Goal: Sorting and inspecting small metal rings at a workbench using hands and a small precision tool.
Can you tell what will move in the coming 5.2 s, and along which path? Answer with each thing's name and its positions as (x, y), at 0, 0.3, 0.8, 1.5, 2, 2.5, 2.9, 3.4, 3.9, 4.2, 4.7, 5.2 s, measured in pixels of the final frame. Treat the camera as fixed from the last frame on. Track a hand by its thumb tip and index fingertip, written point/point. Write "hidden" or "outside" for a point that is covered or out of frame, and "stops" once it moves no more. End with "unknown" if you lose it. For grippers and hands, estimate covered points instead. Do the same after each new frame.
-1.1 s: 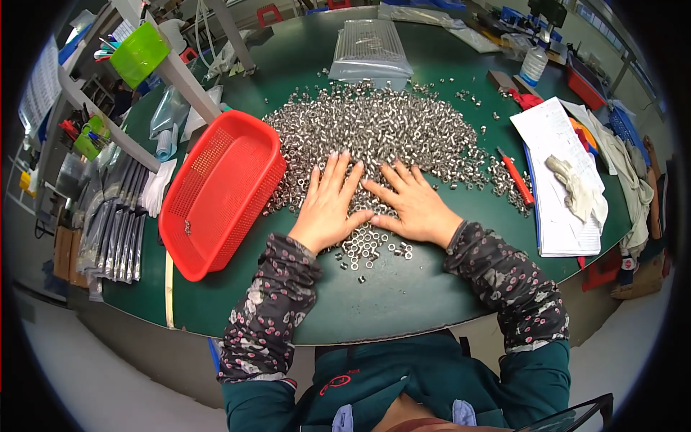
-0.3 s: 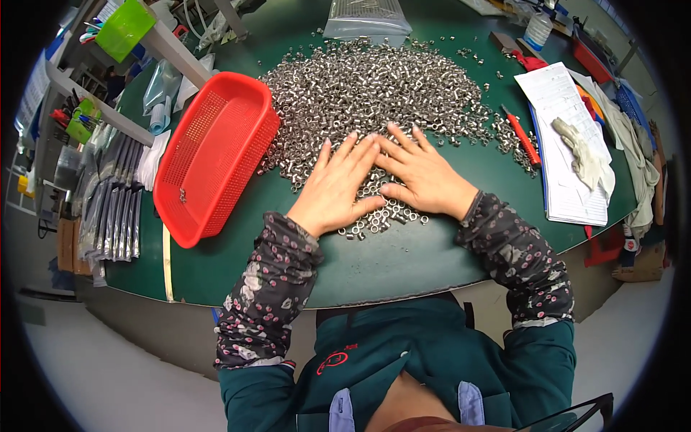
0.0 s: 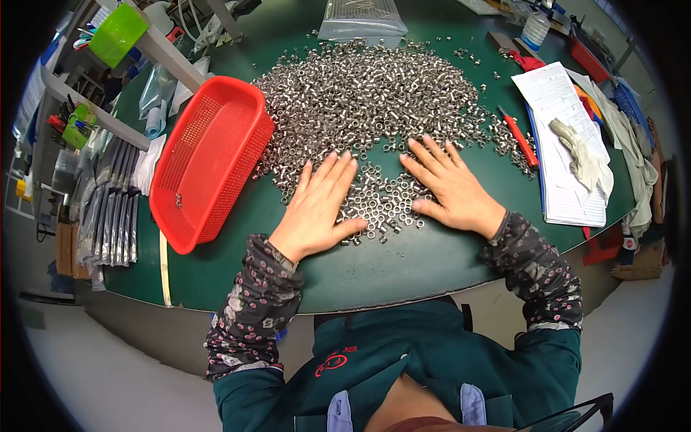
bunch of small metal rings: (380, 201) (382, 202) (388, 208) (391, 206) (400, 204) (410, 196) (410, 193) (415, 188) (416, 185) (413, 176) (408, 169) (410, 169)
left hand: (367, 225)/(354, 163) (379, 219)/(369, 156) (393, 252)/(388, 183) (389, 255)/(385, 184) (387, 266)/(388, 198) (399, 277)/(408, 211) unknown
right hand: (409, 207)/(401, 157) (400, 213)/(391, 164) (402, 232)/(395, 175) (409, 240)/(399, 182) (426, 259)/(418, 200) (428, 258)/(426, 201) (427, 267)/(421, 210) (433, 256)/(434, 202) (427, 257)/(428, 201) (422, 237)/(424, 184) (419, 242)/(421, 187) (428, 237)/(428, 187)

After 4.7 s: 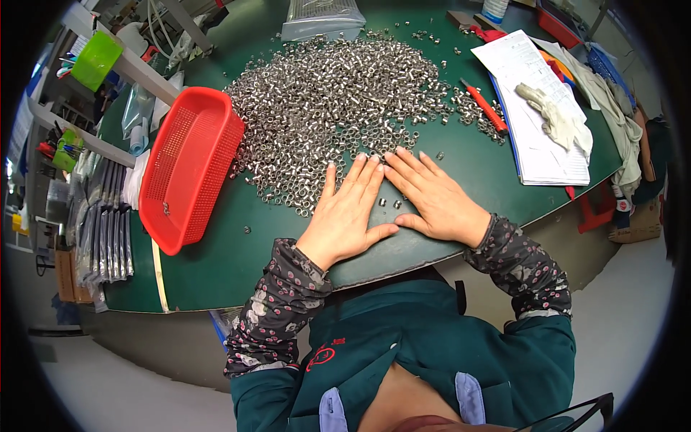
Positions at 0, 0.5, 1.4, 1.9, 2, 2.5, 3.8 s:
bunch of small metal rings: (373, 149) (375, 149) (378, 153) (378, 151) (377, 151) (366, 155) (327, 140)
left hand: (392, 228)/(378, 165) (402, 229)/(395, 174) (384, 219)/(368, 157) (388, 215)/(373, 157) (389, 218)/(378, 160) (372, 200)/(356, 152) (346, 172)/(341, 162)
right hand: (394, 219)/(388, 165) (403, 213)/(396, 164) (398, 210)/(397, 159) (397, 209)/(395, 161) (397, 208)/(395, 161) (387, 200)/(381, 159) (358, 155)/(357, 162)

